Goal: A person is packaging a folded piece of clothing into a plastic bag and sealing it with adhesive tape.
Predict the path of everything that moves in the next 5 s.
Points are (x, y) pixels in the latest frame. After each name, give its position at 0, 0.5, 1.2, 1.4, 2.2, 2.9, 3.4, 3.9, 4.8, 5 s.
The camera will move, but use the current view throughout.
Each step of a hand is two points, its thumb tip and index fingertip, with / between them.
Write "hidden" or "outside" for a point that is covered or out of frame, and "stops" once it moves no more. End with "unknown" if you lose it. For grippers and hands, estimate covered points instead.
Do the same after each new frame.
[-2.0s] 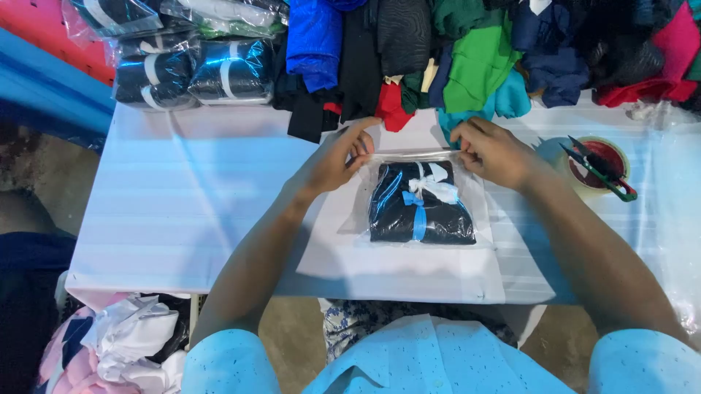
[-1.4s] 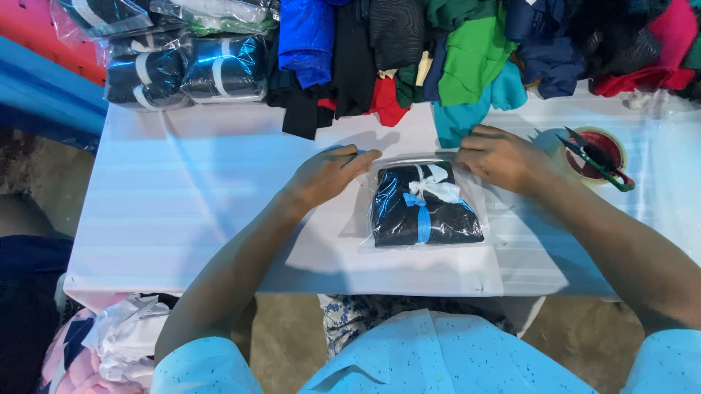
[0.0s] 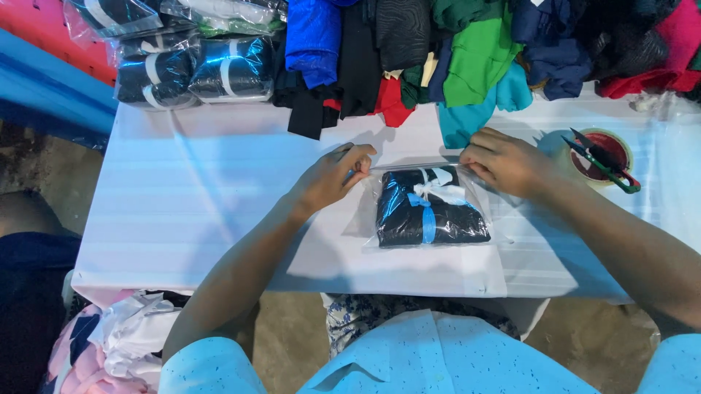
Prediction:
clear plastic bag with folded black clothing: (429, 205) (433, 214) (437, 223) (438, 223) (429, 217) (420, 175) (420, 165) (419, 141) (413, 140) (412, 142)
left hand: (368, 172)/(368, 163) (365, 181)/(365, 185) (366, 198)/(368, 175) (369, 196)/(368, 168) (365, 177)/(382, 185) (355, 147)/(337, 114) (357, 141)/(356, 98) (362, 125)/(373, 97) (351, 108)/(331, 91) (356, 115)/(342, 102)
right hand: (469, 166)/(470, 164) (476, 180)/(472, 181) (474, 184)/(477, 184) (474, 186)/(474, 184) (480, 178)/(500, 176) (478, 147)/(483, 140) (483, 139)/(483, 129) (476, 119)/(482, 114) (469, 110)/(475, 126) (469, 110)/(473, 126)

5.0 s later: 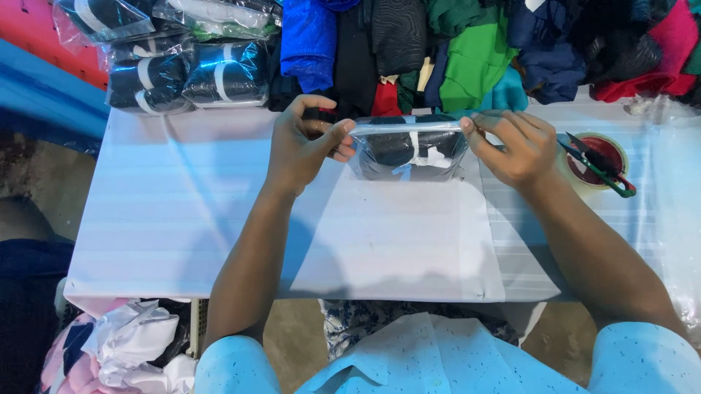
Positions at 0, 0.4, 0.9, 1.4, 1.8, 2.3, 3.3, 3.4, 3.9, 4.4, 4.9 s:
clear plastic bag with folded black clothing: (409, 149) (412, 146) (412, 146) (412, 148) (412, 149) (411, 149) (423, 153) (424, 154) (420, 156) (408, 174) (403, 171)
left hand: (351, 122)/(338, 109) (355, 126)/(339, 106) (357, 127)/(341, 109) (355, 139)/(349, 121) (347, 134)/(342, 121) (352, 133)/(352, 117) (403, 143)/(421, 124) (400, 150)/(418, 131) (407, 158)/(411, 135) (425, 172)/(437, 115) (421, 167)/(427, 100)
right hand: (465, 117)/(469, 133) (487, 119)/(487, 107) (489, 104)/(492, 111) (480, 123)/(481, 127) (474, 125)/(480, 124) (472, 128)/(470, 119) (471, 130)/(475, 115) (471, 127)/(474, 116) (447, 135)/(445, 133) (431, 131)/(447, 145) (422, 136)/(423, 136)

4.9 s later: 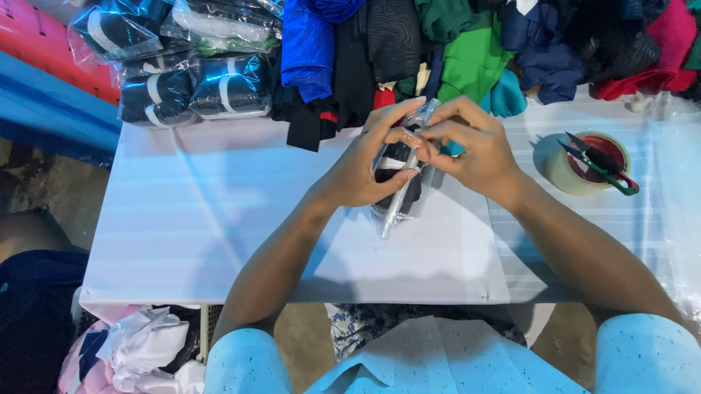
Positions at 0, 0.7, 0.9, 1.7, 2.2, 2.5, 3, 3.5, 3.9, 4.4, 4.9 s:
left hand: (418, 169)/(421, 104) (421, 172)/(421, 99) (427, 176)/(425, 95) (422, 175)/(417, 98) (423, 173)/(422, 98) (414, 168)/(405, 95) (415, 170)/(396, 91) (419, 175)/(395, 93) (418, 177)/(398, 91) (419, 176)/(399, 93) (417, 177)/(387, 93)
right hand: (419, 139)/(420, 138) (412, 150)/(424, 130) (409, 147)/(425, 139) (423, 136)/(422, 143) (439, 124)/(442, 123) (476, 90)/(484, 92) (430, 134)/(435, 144) (415, 145)/(420, 151) (422, 149)/(418, 154) (425, 167)/(426, 166) (452, 175)/(415, 139)

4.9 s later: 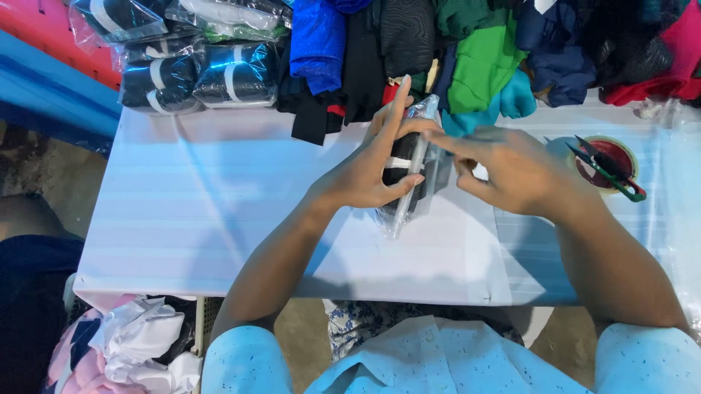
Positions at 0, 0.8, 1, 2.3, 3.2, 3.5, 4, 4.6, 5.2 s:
clear plastic bag with folded black clothing: (409, 167) (412, 165) (413, 165) (412, 166) (397, 172) (400, 173) (405, 174) (414, 196) (414, 196)
roll of clear adhesive tape: (600, 165) (600, 165) (600, 165) (600, 165) (600, 165) (600, 165) (590, 166) (471, 151) (432, 148)
green and black thread snips: (608, 170) (608, 170) (608, 170) (608, 170) (608, 170) (608, 170) (607, 176) (526, 154) (511, 93)
left hand: (427, 175)/(402, 87) (421, 170)/(406, 87) (426, 171)/(411, 88) (423, 162)/(405, 79) (368, 124)/(384, 109) (377, 147)/(387, 115) (361, 122)/(376, 107) (462, 190)/(431, 91) (432, 171)/(397, 87)
right hand: (461, 174)/(425, 136) (448, 163)/(441, 172) (458, 153)/(433, 156) (444, 150)/(409, 132) (582, 159)/(632, 138) (574, 200)/(650, 173) (553, 186)/(602, 164) (461, 185)/(462, 128) (427, 113)/(482, 109)

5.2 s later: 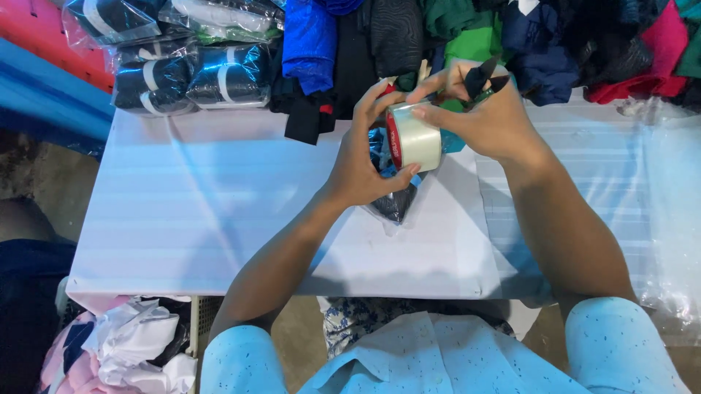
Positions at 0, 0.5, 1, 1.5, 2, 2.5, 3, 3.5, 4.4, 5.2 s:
roll of clear adhesive tape: (414, 138) (419, 143) (415, 154) (407, 159) (412, 186) stops
green and black thread snips: (482, 83) (478, 95) (512, 122) (521, 97) (505, 87) (498, 90) (492, 78) (466, 92) (485, 128) (464, 134)
left hand: (420, 166)/(385, 85) (433, 177)/(398, 88) (421, 167)/(409, 89) (419, 179)/(400, 113) (422, 180)/(398, 91) (424, 185)/(402, 90) (422, 189)/(405, 98) (425, 198)/(407, 103) (424, 186)/(414, 105) (429, 196)/(424, 109)
right hand: (415, 111)/(467, 105) (412, 106)/(461, 114) (418, 121)/(479, 130) (427, 97)/(481, 111) (419, 101)/(474, 105) (414, 109)/(471, 111) (425, 112)/(478, 97) (401, 128)/(447, 109) (478, 143)/(467, 128) (459, 146)/(463, 157)

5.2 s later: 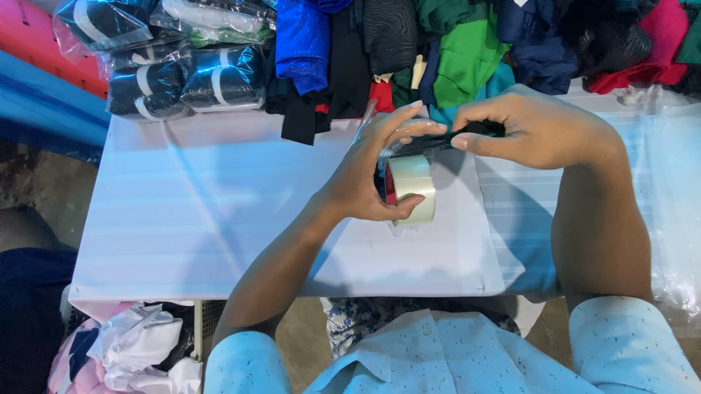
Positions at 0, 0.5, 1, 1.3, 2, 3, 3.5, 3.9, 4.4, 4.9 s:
roll of clear adhesive tape: (410, 188) (411, 189) (409, 191) (411, 190) (412, 190) (406, 187) (404, 185) (476, 149) (553, 156) (538, 162)
green and black thread snips: (455, 137) (451, 138) (461, 139) (461, 138) (444, 140) (511, 104) (457, 158) (524, 126) (563, 135) (549, 133)
left hand: (425, 196)/(417, 109) (429, 195)/(422, 110) (427, 198)/(420, 113) (429, 198)/(422, 111) (430, 198)/(421, 112) (418, 185)/(384, 91) (415, 172)/(394, 95) (355, 117)/(287, 57) (364, 170)/(329, 105) (398, 187)/(365, 108)
right hand: (455, 145)/(460, 155) (452, 149)/(468, 158) (456, 153)/(479, 160) (457, 152)/(478, 158) (435, 153)/(474, 160) (485, 111)/(522, 129) (419, 219)/(430, 152) (475, 187)/(500, 115) (539, 163)/(581, 139) (521, 126)/(522, 111)

